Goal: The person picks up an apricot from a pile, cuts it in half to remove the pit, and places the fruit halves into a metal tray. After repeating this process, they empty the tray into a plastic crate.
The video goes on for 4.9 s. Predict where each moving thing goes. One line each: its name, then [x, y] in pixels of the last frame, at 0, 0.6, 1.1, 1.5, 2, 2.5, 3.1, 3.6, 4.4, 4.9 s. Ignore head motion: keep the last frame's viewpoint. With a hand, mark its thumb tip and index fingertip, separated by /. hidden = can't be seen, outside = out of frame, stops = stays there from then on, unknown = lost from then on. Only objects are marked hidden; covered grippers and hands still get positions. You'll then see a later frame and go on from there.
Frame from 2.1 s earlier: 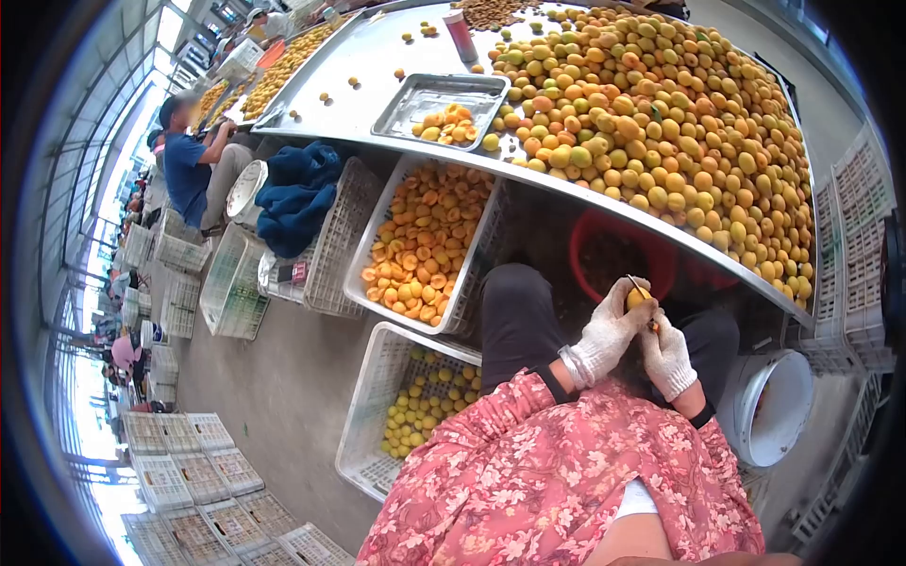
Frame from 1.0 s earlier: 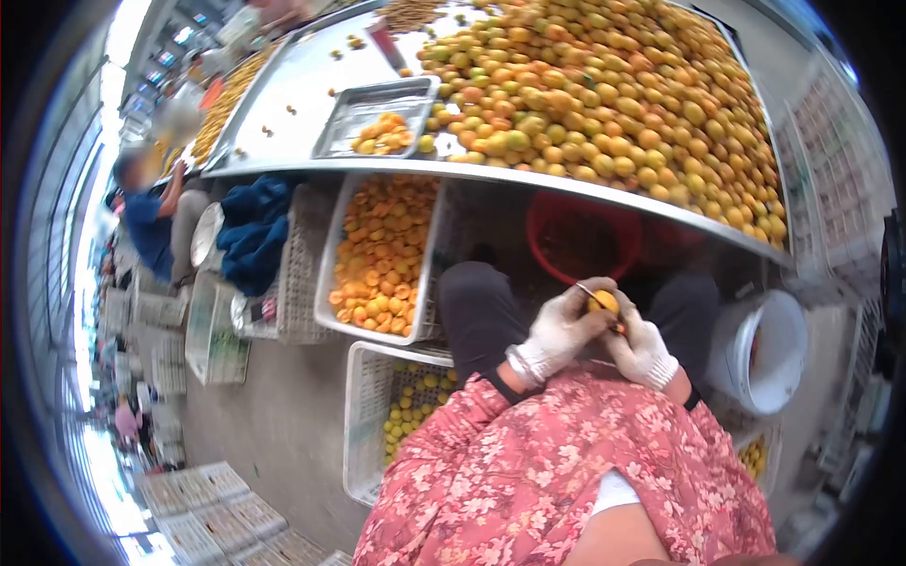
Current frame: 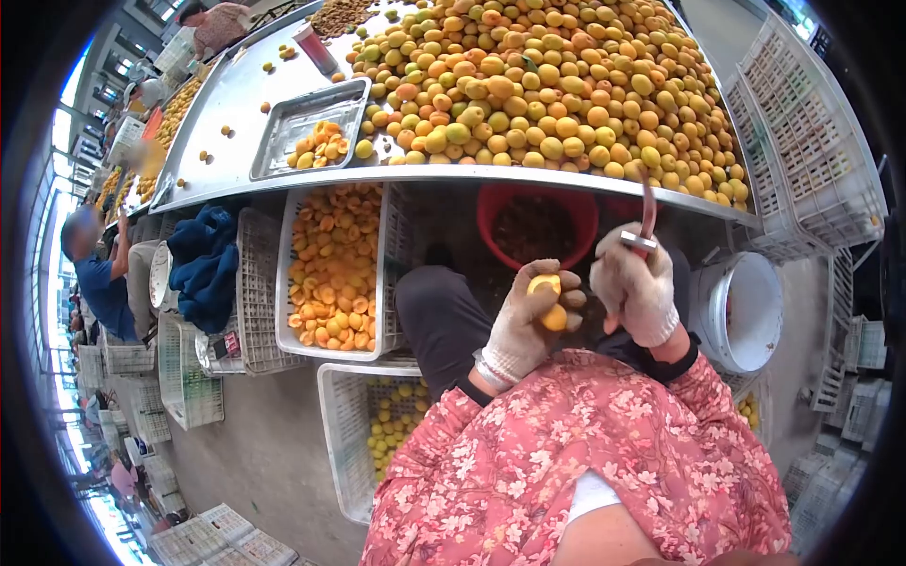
red-handled curved knife: [640, 241] [654, 244] [639, 240] [645, 235] [631, 188] [544, 210] [529, 225] [549, 180] [504, 109] [487, 123]
yellow-orange apricot: [548, 300] [573, 311] [588, 315] [592, 300] [574, 252] [401, 190] hidden hidden hidden hidden
orange apricot: hidden hidden hidden hidden hidden hidden hidden [429, 80] [472, 116] [466, 125]
left hand: [547, 288]/[554, 265] [585, 317]/[588, 286] [600, 328]/[598, 296] [608, 308]/[599, 290] [578, 244]/[585, 242] [412, 189]/[413, 188] [392, 100]/[382, 87] [435, 79]/[434, 75] [454, 112]/[478, 113] [451, 117]/[473, 116]
right hand: [611, 249]/[609, 250] [620, 236]/[616, 231] [632, 221]/[621, 239] [644, 210]/[633, 228] [609, 183]/[608, 186] [530, 224]/[539, 225] [524, 241]/[527, 241] [548, 191]/[545, 190] [497, 118]/[493, 109] [483, 135]/[488, 129]

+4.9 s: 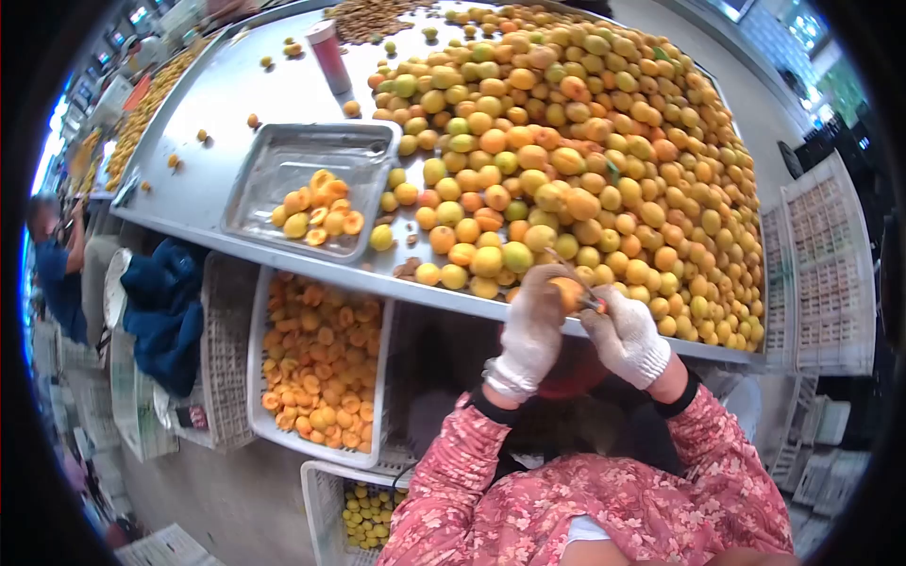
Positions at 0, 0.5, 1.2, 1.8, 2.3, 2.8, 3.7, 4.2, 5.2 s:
red-handled curved knife: [589, 297] [585, 298] [587, 323] [584, 323] [587, 321] [587, 312] [592, 309] [600, 301] [618, 283]
orange apricot: [563, 294] [563, 307] [563, 300] [574, 300] [573, 291] [576, 291] [567, 291] [550, 293] [576, 277]
left hand: [551, 284]/[567, 271] [548, 295]/[566, 295] [524, 288]/[569, 280] [542, 282]/[590, 276] [543, 280]/[586, 269] [566, 290]/[573, 264] [577, 296]/[577, 272] [572, 293]/[567, 284] [560, 285]/[563, 255]
right hand: [583, 317]/[587, 305] [583, 301]/[573, 335] [579, 348]/[583, 343] [571, 340]/[581, 335] [574, 337]/[588, 323] [578, 332]/[586, 324] [584, 323]/[583, 311] [583, 322]/[573, 304] [606, 287]/[604, 278]

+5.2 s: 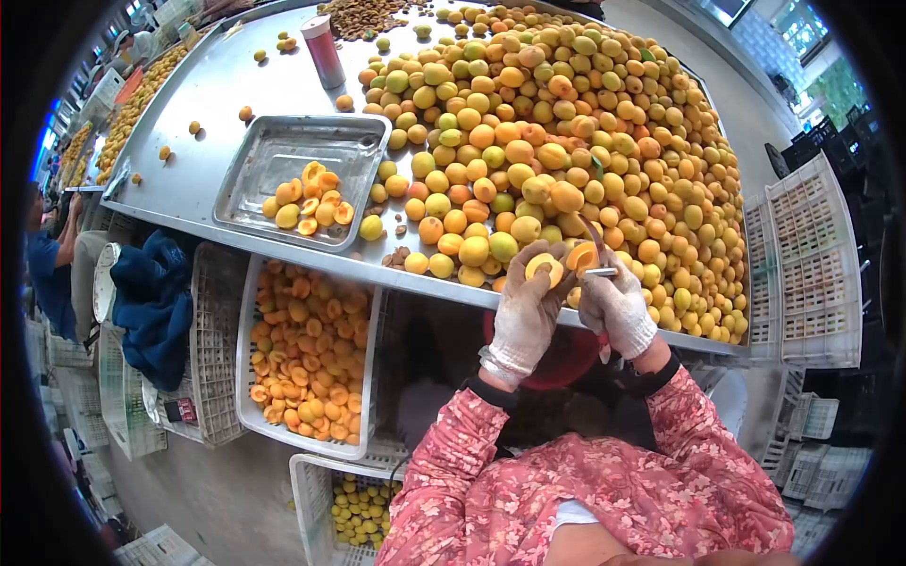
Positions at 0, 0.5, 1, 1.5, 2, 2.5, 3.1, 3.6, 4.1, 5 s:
red-handled curved knife: [602, 270] [664, 230] [643, 241] [650, 238] [680, 254] [659, 250] [645, 261] [616, 281] [587, 287] [563, 301]
orange apricot: [561, 265] [555, 284] [576, 301] [597, 323] [597, 337] [401, 205] hidden hidden hidden hidden
small yellow-orange apricot: hidden hidden hidden hidden hidden hidden [418, 188] [527, 239] [559, 276] [542, 290]
left hand: [545, 272]/[548, 243] [555, 276]/[557, 252] [588, 305]/[584, 284] [600, 334]/[601, 305] [599, 323]/[607, 310] [421, 205]/[415, 195] [416, 213]/[423, 194] [503, 236]/[528, 222] [549, 269]/[564, 257] [528, 283]/[545, 271]
right hand: [590, 273]/[588, 265] [638, 219]/[634, 213] [611, 229]/[613, 217] [633, 231]/[626, 236] [664, 241]/[658, 249] [650, 242]/[641, 247] [633, 258]/[627, 265] [613, 291]/[600, 298] [580, 300]/[574, 292] [556, 315]/[561, 305]

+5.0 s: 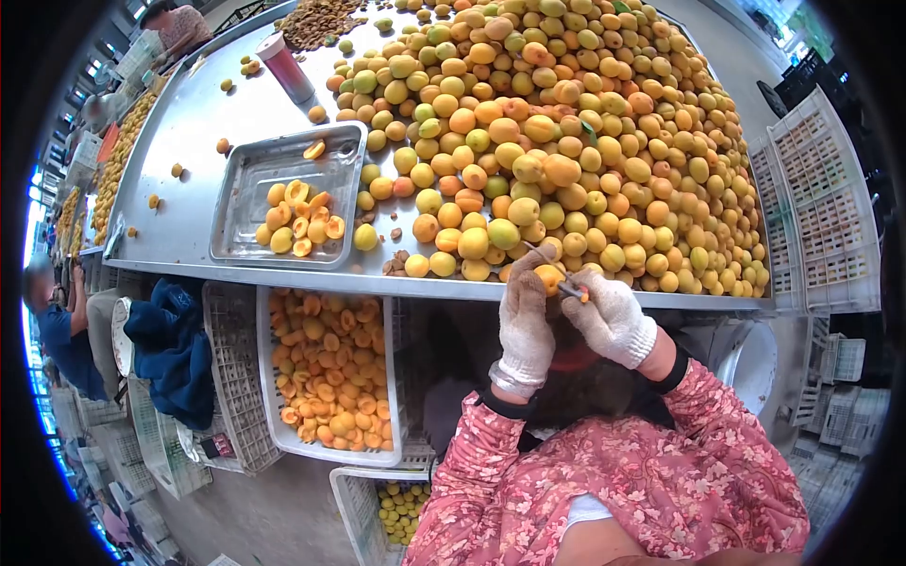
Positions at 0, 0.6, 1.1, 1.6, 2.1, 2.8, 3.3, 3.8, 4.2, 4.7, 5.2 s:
red-handled curved knife: [571, 287] [563, 298] [556, 276] [574, 299] [565, 301] stops
left hand: [529, 275]/[548, 256] [534, 285]/[542, 266] [533, 287]/[535, 270] [522, 278]/[533, 252] [540, 286]/[529, 263] [536, 280]/[548, 260] [526, 276]/[543, 254] [522, 274]/[545, 258] [521, 271]/[546, 259] [519, 276]/[554, 268] [502, 279]/[555, 269]
right hand: [565, 304]/[570, 292] [556, 311]/[564, 296] [553, 292]/[560, 308] [567, 317]/[565, 309] [554, 319]/[558, 308] [551, 315]/[558, 287] [554, 316]/[557, 291] [555, 316]/[552, 287] [556, 314]/[552, 285] [555, 318]/[555, 300] [547, 318]/[557, 294]

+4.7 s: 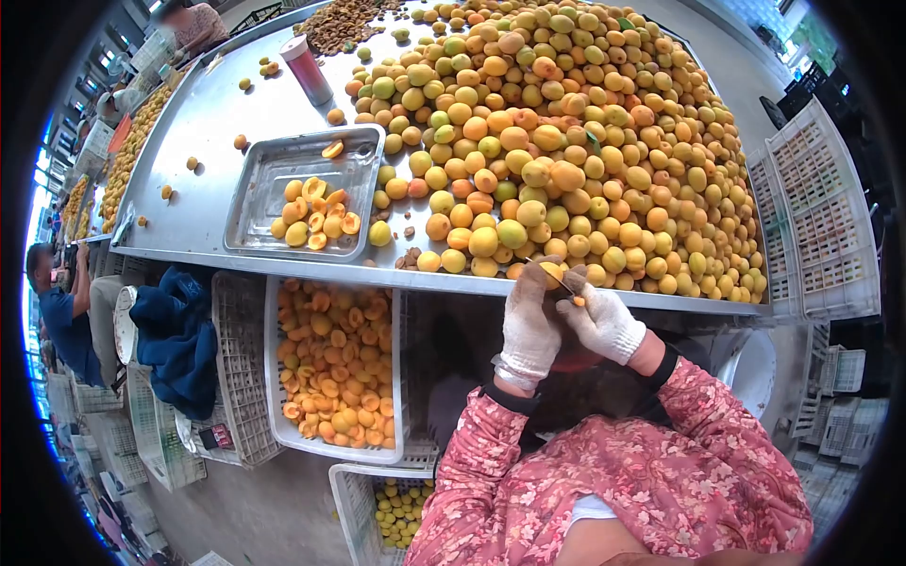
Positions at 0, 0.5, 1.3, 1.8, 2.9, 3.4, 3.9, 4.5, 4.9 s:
red-handled curved knife: [571, 293] [569, 298] [585, 299] [578, 293] [499, 518] [476, 505] [583, 497] [671, 457] [697, 470]
small yellow-orange apricot: [551, 275] [549, 279] [559, 287] [559, 284] [480, 518] [464, 535] [554, 496] [604, 493] [595, 502]
left hand: [528, 267]/[559, 262] [511, 271]/[560, 265] [569, 285]/[577, 276] [569, 280]/[574, 266] [497, 522]/[488, 505] [469, 538]/[465, 531] [558, 506]/[552, 484] [592, 508]/[585, 482] [599, 507]/[594, 479]
right hand: [559, 310]/[560, 294] [552, 312]/[562, 289] [570, 317]/[570, 329] [571, 312]/[572, 316] [500, 526]/[461, 514] [487, 516]/[450, 504] [580, 513]/[558, 487] [637, 484]/[626, 473] [654, 493]/[652, 481]

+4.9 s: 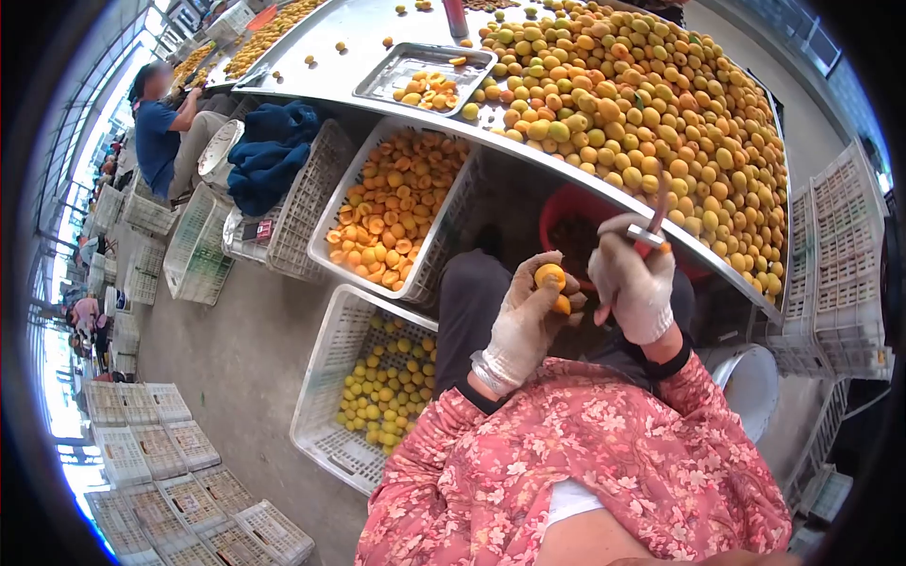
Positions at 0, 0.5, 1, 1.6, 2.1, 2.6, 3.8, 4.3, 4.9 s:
red-handled curved knife: [647, 236] [666, 264] [664, 233] [658, 261] [692, 251] [683, 261] [642, 259] [637, 243] [683, 239]
small yellow-orange apricot: [552, 284] [568, 297] [580, 309] [603, 317] [599, 312] [606, 331] [606, 285] [587, 274] [400, 158]
left hand: [553, 282]/[557, 257] [582, 307]/[578, 279] [593, 320]/[593, 293] [607, 325]/[613, 300] [613, 323]/[614, 305] [626, 347]/[625, 322] [607, 296]/[608, 285] [588, 274]/[589, 268] [410, 159]/[398, 152]
right hand: [603, 244]/[602, 230] [616, 243]/[628, 224] [642, 218]/[634, 226] [647, 241]/[640, 254] [679, 240]/[668, 248] [670, 253]/[656, 266] [619, 258]/[618, 253] [618, 244]/[621, 242] [691, 217]/[664, 232]

